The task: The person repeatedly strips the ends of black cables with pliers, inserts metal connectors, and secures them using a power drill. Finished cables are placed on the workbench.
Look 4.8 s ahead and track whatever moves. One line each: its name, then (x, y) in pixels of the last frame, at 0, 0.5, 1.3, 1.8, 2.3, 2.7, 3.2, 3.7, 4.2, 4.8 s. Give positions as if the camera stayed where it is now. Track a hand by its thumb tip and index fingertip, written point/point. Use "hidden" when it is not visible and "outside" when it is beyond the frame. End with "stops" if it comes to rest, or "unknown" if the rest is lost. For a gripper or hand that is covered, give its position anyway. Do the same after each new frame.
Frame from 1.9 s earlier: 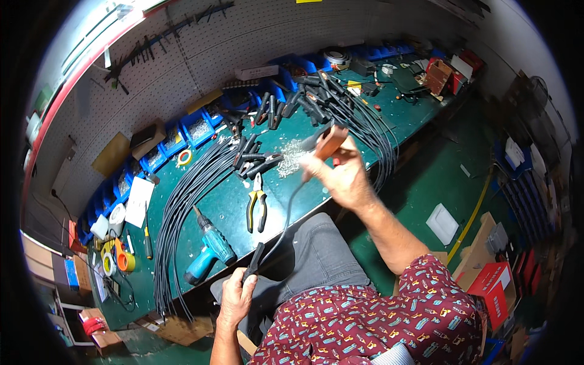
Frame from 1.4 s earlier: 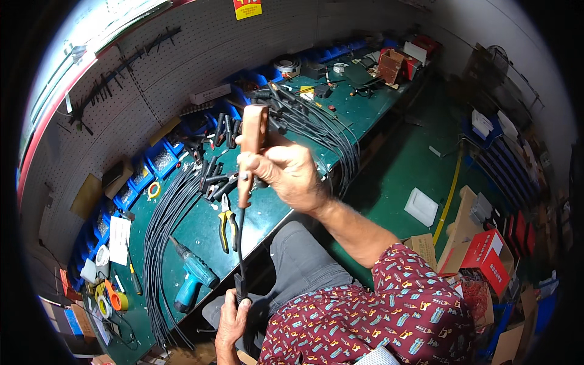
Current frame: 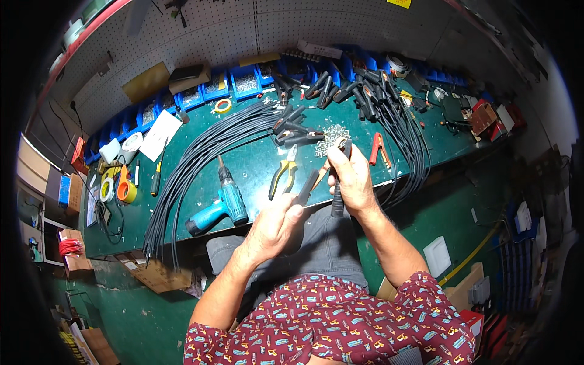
black and copper clamp with cable: (336, 169) (324, 180) (342, 173) (346, 181) (343, 173) (342, 175) (341, 179) (333, 189) (342, 184) (340, 190)
black ribbed handle sleeve: (306, 190) (302, 186) (287, 212) (279, 217) (294, 230) (296, 233) (298, 242) (298, 251) (298, 244) (295, 254)
yellow and black pliers: (286, 171) (286, 171) (286, 170) (280, 156) (278, 200) (286, 202) (290, 208) (293, 215) (293, 219) (298, 224)
left hand: (301, 207)/(305, 204) (299, 202)/(301, 203) (283, 198)/(276, 193) (275, 169)/(274, 174) (263, 225)/(280, 208) (264, 222)/(286, 208) (267, 228)/(289, 216) (281, 230)/(281, 220) (284, 240)/(291, 227) (288, 242)/(295, 233)
right hand: (332, 149)/(329, 153) (319, 164)/(315, 171) (354, 151)/(350, 158) (358, 161)/(353, 168) (343, 155)/(341, 165) (340, 161)/(339, 168) (336, 164)/(334, 172) (324, 173)/(327, 181) (337, 160)/(333, 166) (332, 167)/(326, 169)

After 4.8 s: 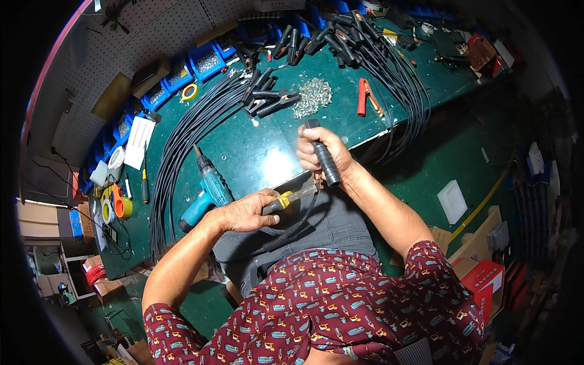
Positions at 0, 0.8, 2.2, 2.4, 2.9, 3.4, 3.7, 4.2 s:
black and copper clamp with cable: (322, 155) (318, 151) (315, 152) (315, 153) (328, 153) (335, 155) (326, 164) (326, 161)
black ribbed handle sleeve: (285, 237) hidden hidden hidden hidden (269, 226) (291, 205) (289, 201)
yellow and black pliers: (286, 200) (289, 194) (286, 196) (287, 198) (276, 194) (257, 164) stops
left hand: (279, 222)/(287, 209) (282, 223)/(280, 199) (291, 218)/(281, 201) (291, 218)/(282, 203) (280, 206)/(274, 199) (270, 234)/(265, 226) (296, 220)/(295, 222) (297, 215)/(298, 216)
right hand: (308, 131)/(301, 135) (313, 123)/(316, 126) (316, 126)/(321, 131) (316, 127)/(321, 131) (325, 126)/(326, 133) (341, 117)/(335, 126) (330, 124)/(325, 119) (333, 120)/(322, 124)

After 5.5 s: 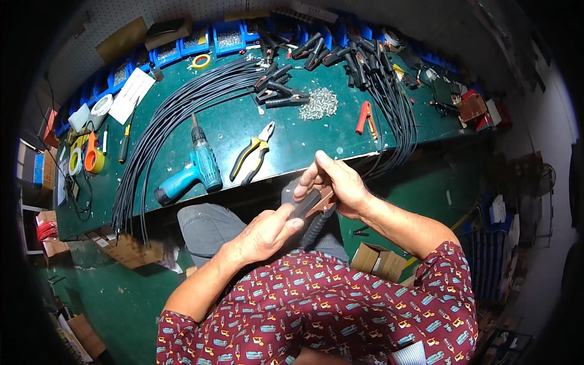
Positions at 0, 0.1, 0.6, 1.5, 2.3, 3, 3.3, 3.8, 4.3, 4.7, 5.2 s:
black and copper clamp with cable: (322, 203) (322, 206) (314, 212) (307, 228) (289, 192) (369, 129) (430, 88) (374, 70) hidden hidden hidden
black ribbed handle sleeve: (305, 204) (305, 207) (301, 210) hidden (270, 200) (356, 131) (416, 90) hidden hidden hidden hidden
black cable with ring terminal: hidden hidden hidden hidden hidden hidden hidden hidden hidden (159, 131) (149, 115)
left hand: (299, 223)/(293, 218) (301, 224)/(293, 223) (298, 224)/(289, 219) (302, 230)/(297, 230) (272, 211)/(261, 212) (177, 248)/(168, 252) (233, 241)/(230, 236) (354, 203)/(356, 193) (170, 154)/(169, 144) (169, 138)/(164, 137) (151, 115)/(148, 113)
right hand: (322, 150)/(304, 180) (320, 153)/(306, 186) (306, 166)/(299, 199) (315, 172)/(305, 217) (316, 155)/(298, 165) (370, 123)/(365, 126) (425, 86)/(424, 87) (375, 87)/(377, 77) (341, 140)/(339, 134) (288, 132)/(284, 127) (276, 115)/(275, 110)

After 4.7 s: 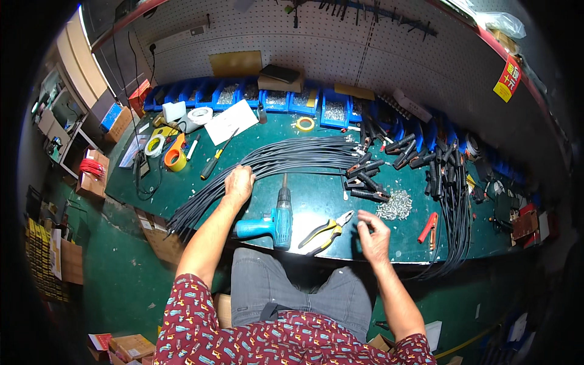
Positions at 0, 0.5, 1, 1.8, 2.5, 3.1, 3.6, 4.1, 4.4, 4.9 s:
black cable with ring terminal: (246, 168) (244, 151) (267, 239) (286, 227) (291, 264) (313, 219) (300, 217) (299, 192) (311, 200) (347, 250)
black and copper clamp: (370, 194) (370, 194) (370, 194) (363, 192) (374, 217) (350, 228) (340, 223) (333, 198) (366, 211) (379, 206)
black ribbed handle sleeve: hidden hidden hidden hidden hidden (344, 252) (353, 228) (361, 246) (381, 221) (388, 219)
left hand: (253, 179)/(249, 175) (246, 153)/(244, 150) (239, 231)/(225, 226) (302, 187)/(305, 201) (345, 225)/(356, 211) (326, 218)/(332, 226) (314, 214)/(321, 221) (315, 192)/(319, 201) (320, 204)/(325, 212) (345, 258)/(338, 259)
right hand: (362, 223)/(360, 218) (357, 204)/(357, 198) (319, 194)/(309, 193) (370, 197)/(377, 181) (363, 221)/(364, 217) (374, 224)/(349, 227) (358, 225)/(337, 228) (380, 221)/(354, 218) (402, 203)/(379, 197) (414, 203)/(396, 204)

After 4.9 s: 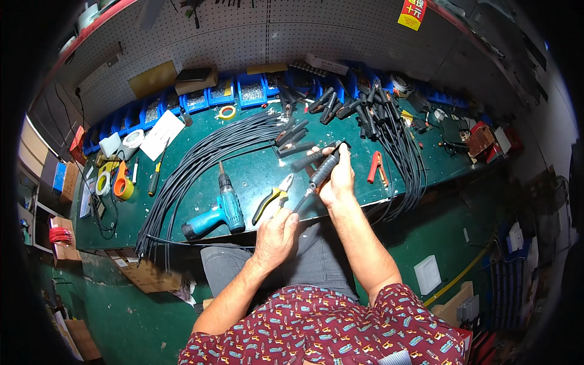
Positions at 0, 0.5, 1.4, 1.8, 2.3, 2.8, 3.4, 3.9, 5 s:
black cable with ring terminal: (296, 209) (295, 208) (250, 248) (243, 247) (238, 243) (239, 245) (225, 245) (229, 239) (235, 243)
black and copper clamp: (313, 160) (319, 159) (342, 166) (332, 169) (314, 171) (316, 176) (304, 189) (270, 187) (287, 190)
black ribbed handle sleeve: (326, 168) (330, 169) (301, 179) (299, 193) hidden hidden hidden hidden hidden
left hand: (295, 217)/(291, 221) (294, 216)/(290, 220) (290, 196)/(288, 205) (290, 212)/(283, 212) (294, 177)/(293, 178) (296, 212)/(300, 210) (302, 209)/(306, 213) (273, 210)/(278, 212) (287, 209)/(290, 198)
right hand: (346, 146)/(328, 152) (350, 147)/(333, 152) (318, 176)/(327, 164) (320, 169)/(321, 169) (317, 162)/(315, 151) (334, 161)/(331, 145) (319, 172)/(315, 155) (342, 171)/(345, 168) (304, 194)/(305, 193)

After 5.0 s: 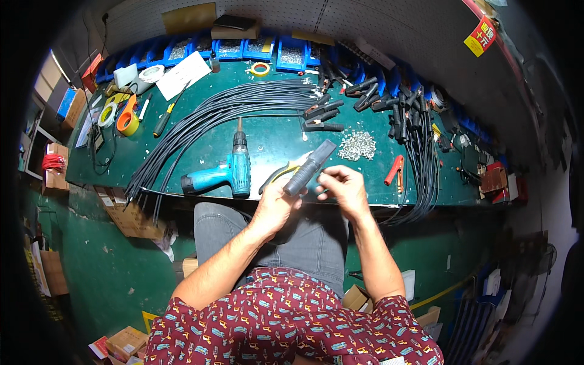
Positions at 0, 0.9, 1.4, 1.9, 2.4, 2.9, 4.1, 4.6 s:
black and copper clamp: (309, 168) (311, 167) (314, 168) (314, 166) (307, 164) (315, 167) (323, 170) (328, 178)
left hand: (302, 188)/(308, 177) (305, 182)/(309, 179) (308, 184)/(313, 184) (307, 184)/(314, 183) (304, 183)/(307, 199) (310, 189)/(308, 203) (319, 191)/(323, 201) (322, 201)/(323, 201)
right hand: (323, 176)/(323, 176) (332, 172)/(326, 166) (315, 181)/(312, 180) (315, 181)/(310, 181) (312, 181)/(308, 182) (319, 186)/(315, 187) (327, 193)/(325, 188) (333, 190)/(320, 191)

